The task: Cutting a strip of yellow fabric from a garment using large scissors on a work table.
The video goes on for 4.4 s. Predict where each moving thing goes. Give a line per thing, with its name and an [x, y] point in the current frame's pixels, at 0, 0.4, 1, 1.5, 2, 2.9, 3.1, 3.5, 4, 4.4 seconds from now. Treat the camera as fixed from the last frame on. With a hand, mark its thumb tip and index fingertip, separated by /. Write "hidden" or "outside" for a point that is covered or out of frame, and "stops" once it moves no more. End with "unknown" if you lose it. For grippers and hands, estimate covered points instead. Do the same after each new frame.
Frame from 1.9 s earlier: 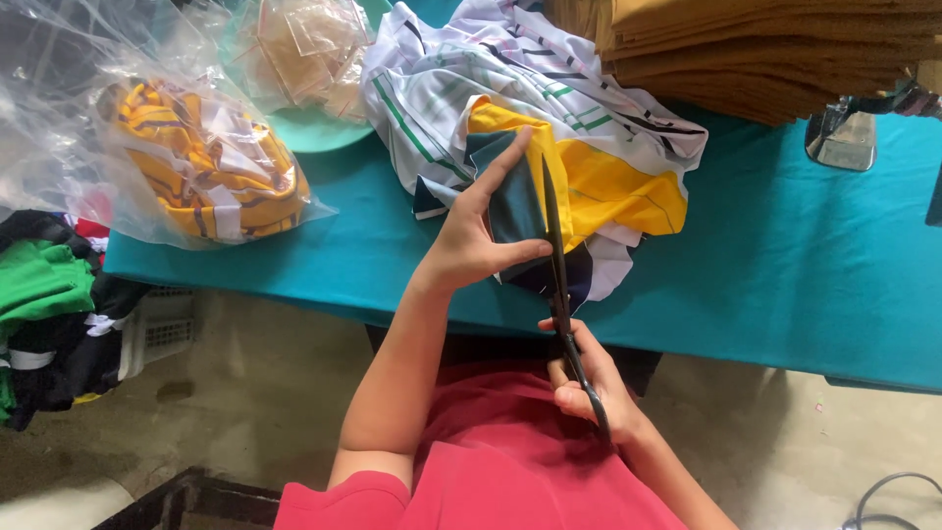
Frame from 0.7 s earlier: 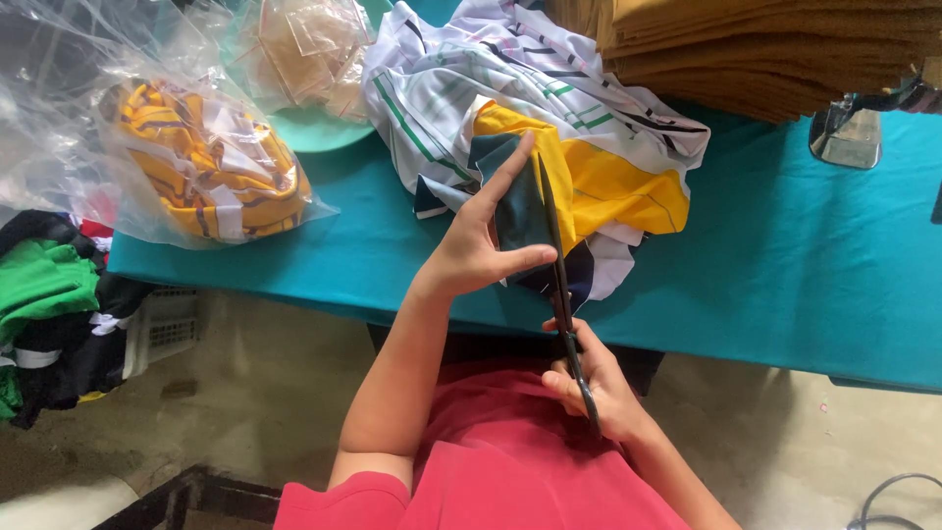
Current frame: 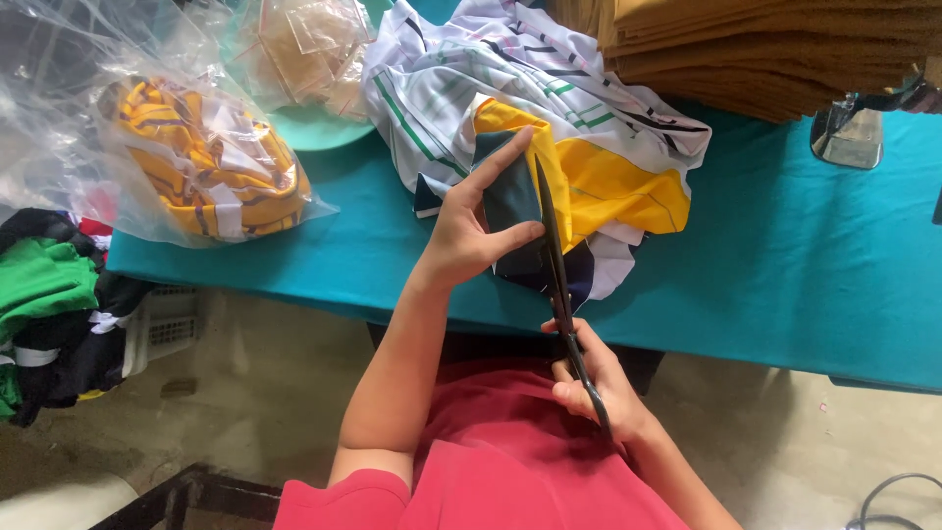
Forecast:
dark teal fabric strip: [514, 200] [516, 205] [522, 210] [520, 213] [512, 205] [520, 205] [517, 206] [516, 207] [515, 211] [512, 231]
left hand: [543, 225]/[528, 136] [550, 245]/[530, 137] [556, 250]/[534, 139] [554, 256]/[536, 144] [531, 217]/[535, 150] [551, 252]/[536, 136] [549, 253]/[529, 134] [549, 254]/[528, 130] [547, 261]/[525, 135] [523, 210]/[524, 147]

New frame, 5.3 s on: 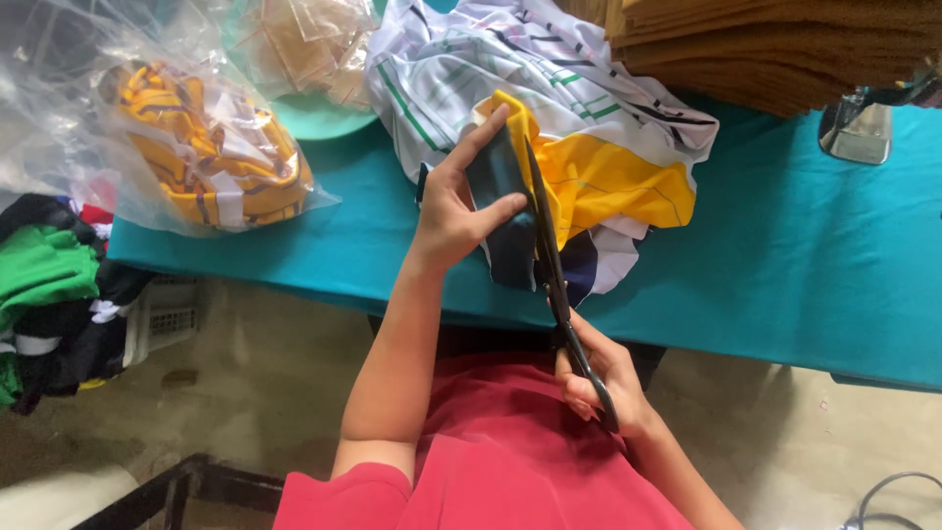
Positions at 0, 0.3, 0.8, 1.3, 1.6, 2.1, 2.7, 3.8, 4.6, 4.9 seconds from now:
dark teal fabric strip: [503, 187] [506, 192] [510, 198] [509, 200] [508, 201] [508, 214] [505, 199] [508, 203] [498, 197] [512, 214]
left hand: [526, 193]/[504, 110] [539, 217]/[510, 115] [545, 233]/[517, 121] [543, 235]/[513, 121] [542, 238]/[512, 122] [518, 191]/[516, 135] [534, 219]/[515, 124] [538, 230]/[523, 130] [530, 208]/[519, 126] [522, 184]/[499, 116]

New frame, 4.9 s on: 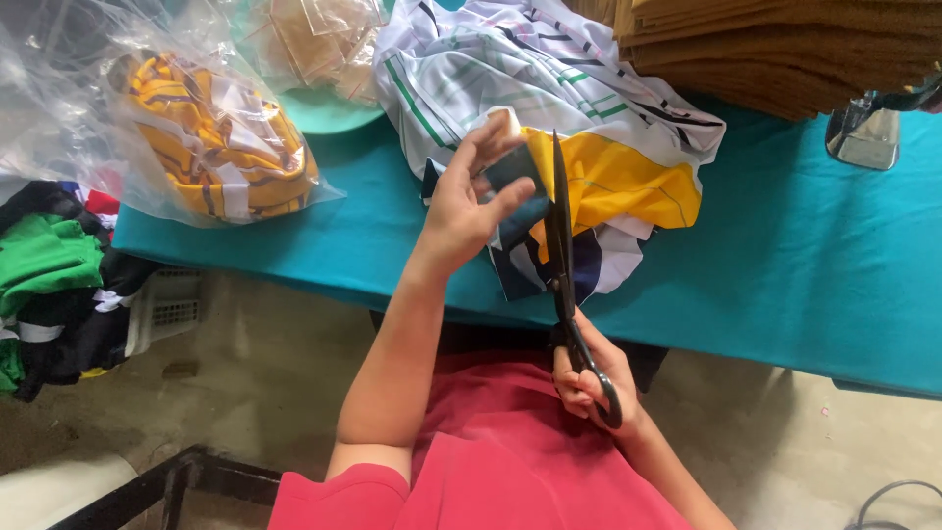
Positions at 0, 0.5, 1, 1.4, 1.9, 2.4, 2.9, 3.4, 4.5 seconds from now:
large black scissors: [565, 277] [565, 277] [559, 273] [558, 272] [560, 274] [558, 275] [565, 269] [561, 270] [628, 149]
dark teal fabric strip: [520, 213] [520, 212] [521, 211] [524, 213] [528, 219] [529, 220] [539, 230] [535, 236] [575, 293]
left hand: [530, 184]/[508, 116] [501, 166]/[500, 165] [499, 176]/[495, 153] [502, 181]/[510, 155] [508, 182]/[514, 151] [509, 188]/[503, 159] [523, 200]/[541, 179] [519, 205]/[537, 187] [576, 299]/[574, 303]
right hand: [581, 376]/[565, 299] [585, 377]/[563, 301] [571, 379]/[561, 291] [566, 382]/[560, 290] [559, 377]/[560, 293] [547, 376]/[557, 295] [554, 373]/[560, 291] [538, 363]/[556, 292] [627, 273]/[643, 236]

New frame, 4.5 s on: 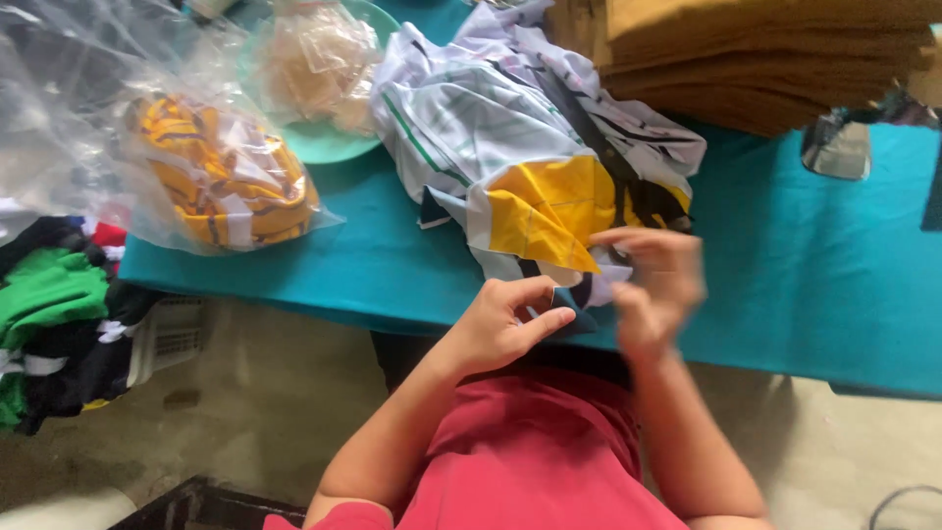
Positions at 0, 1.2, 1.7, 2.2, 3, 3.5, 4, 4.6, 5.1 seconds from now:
dark teal fabric strip: [567, 306] [608, 358] [568, 358] [575, 308] [580, 309] [572, 298] [661, 250] [593, 289] [590, 294]
left hand: [568, 312]/[566, 316] [629, 379]/[635, 350] [567, 346]/[584, 344] [553, 284]/[554, 292] [554, 281]/[550, 288] [540, 257]/[549, 256] [649, 310]/[651, 277] [554, 290]/[554, 287] [557, 297]/[548, 292]
right hand: [614, 285]/[628, 249] [613, 389]/[612, 347] [557, 370]/[548, 355] [580, 325]/[573, 313] [592, 316]/[580, 302] [608, 336]/[592, 334] [649, 256]/[641, 239] [558, 314]/[560, 295] [556, 319]/[557, 299]

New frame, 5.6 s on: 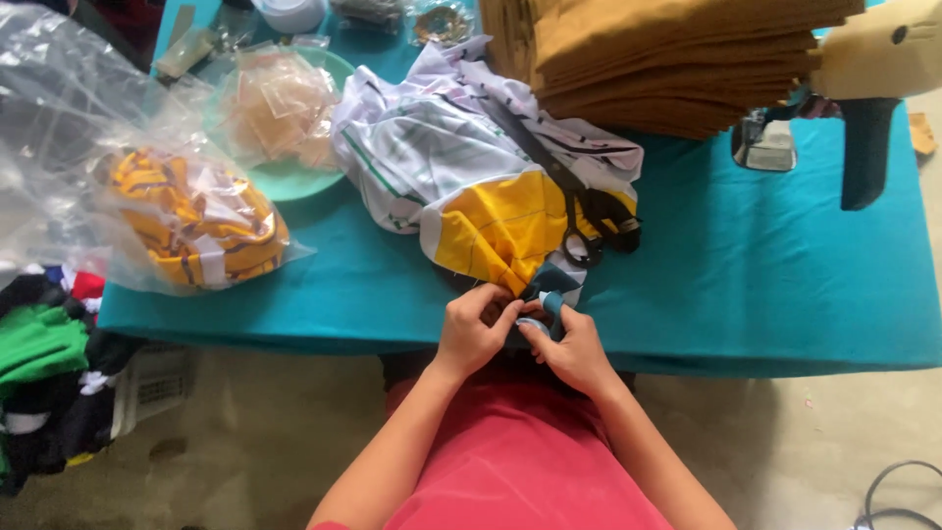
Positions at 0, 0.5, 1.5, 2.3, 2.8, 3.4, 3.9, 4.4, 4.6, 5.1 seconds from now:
dark teal fabric strip: [552, 294] [554, 296] [571, 250] [556, 225] [490, 263] hidden hidden hidden hidden hidden
yellow fabric piece: [500, 230] [502, 229] [534, 252] [517, 280] stops
left hand: [521, 301]/[511, 300] [521, 307]/[517, 303] [523, 293]/[514, 289] [541, 253]/[550, 232] [423, 252]/[418, 201] [465, 248]/[452, 181] [554, 237]/[538, 158] [524, 184]/[502, 126] [532, 187]/[512, 155] [532, 186]/[514, 160]
right hand: [524, 328]/[522, 311] [531, 329]/[526, 315] [555, 268]/[553, 231] [564, 242]/[556, 212] [497, 287]/[503, 277] [491, 171]/[488, 111] [573, 204]/[559, 128] [554, 249]/[556, 180] [515, 243]/[541, 189] [515, 243]/[542, 192]

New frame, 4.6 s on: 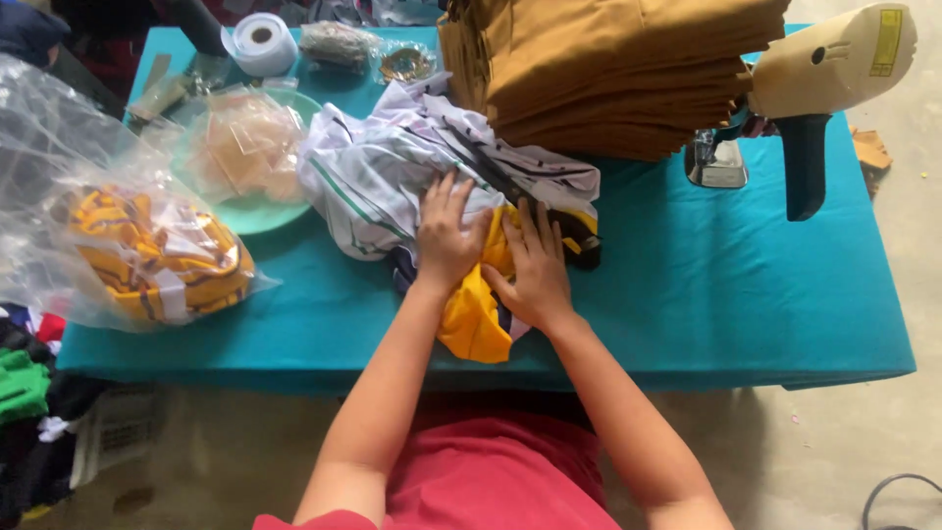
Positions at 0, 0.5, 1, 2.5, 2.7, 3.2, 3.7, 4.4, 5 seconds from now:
yellow fabric piece: [478, 299] [478, 299] [485, 283] [461, 303] [460, 301] [462, 267] [520, 301] [449, 262] [429, 346]
left hand: [494, 213]/[473, 183] [492, 211]/[475, 188] [482, 206]/[469, 231] [483, 216]/[492, 191] [483, 216]/[490, 192] [454, 294]/[457, 292] [518, 319]/[522, 320] [486, 252]/[492, 264] [463, 326]/[461, 346]
right hand: [480, 268]/[502, 213] [480, 268]/[503, 217] [493, 252]/[508, 231] [496, 246]/[508, 240] [496, 250]/[508, 227] [521, 239]/[511, 223] [524, 264]/[528, 246] [451, 368]/[407, 349] [481, 318]/[458, 280]

